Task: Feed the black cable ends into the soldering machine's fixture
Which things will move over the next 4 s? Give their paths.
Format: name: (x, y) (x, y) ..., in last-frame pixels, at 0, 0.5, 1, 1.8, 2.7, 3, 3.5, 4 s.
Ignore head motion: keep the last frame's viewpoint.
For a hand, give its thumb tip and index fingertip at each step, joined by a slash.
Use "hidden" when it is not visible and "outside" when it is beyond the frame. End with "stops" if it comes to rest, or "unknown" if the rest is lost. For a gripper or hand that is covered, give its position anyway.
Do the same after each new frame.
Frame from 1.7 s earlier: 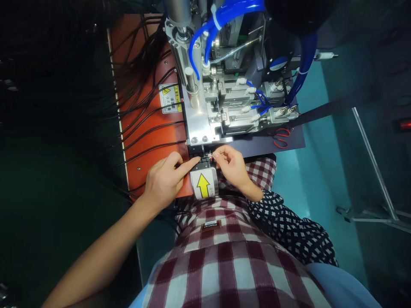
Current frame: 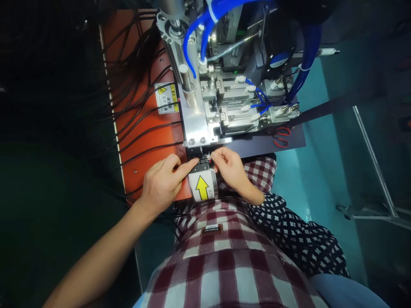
right hand: (211, 153)/(213, 160) (212, 153)/(215, 160) (212, 153)/(215, 161) (213, 153)/(215, 162) (221, 155)/(221, 159) (213, 156)/(214, 161) stops

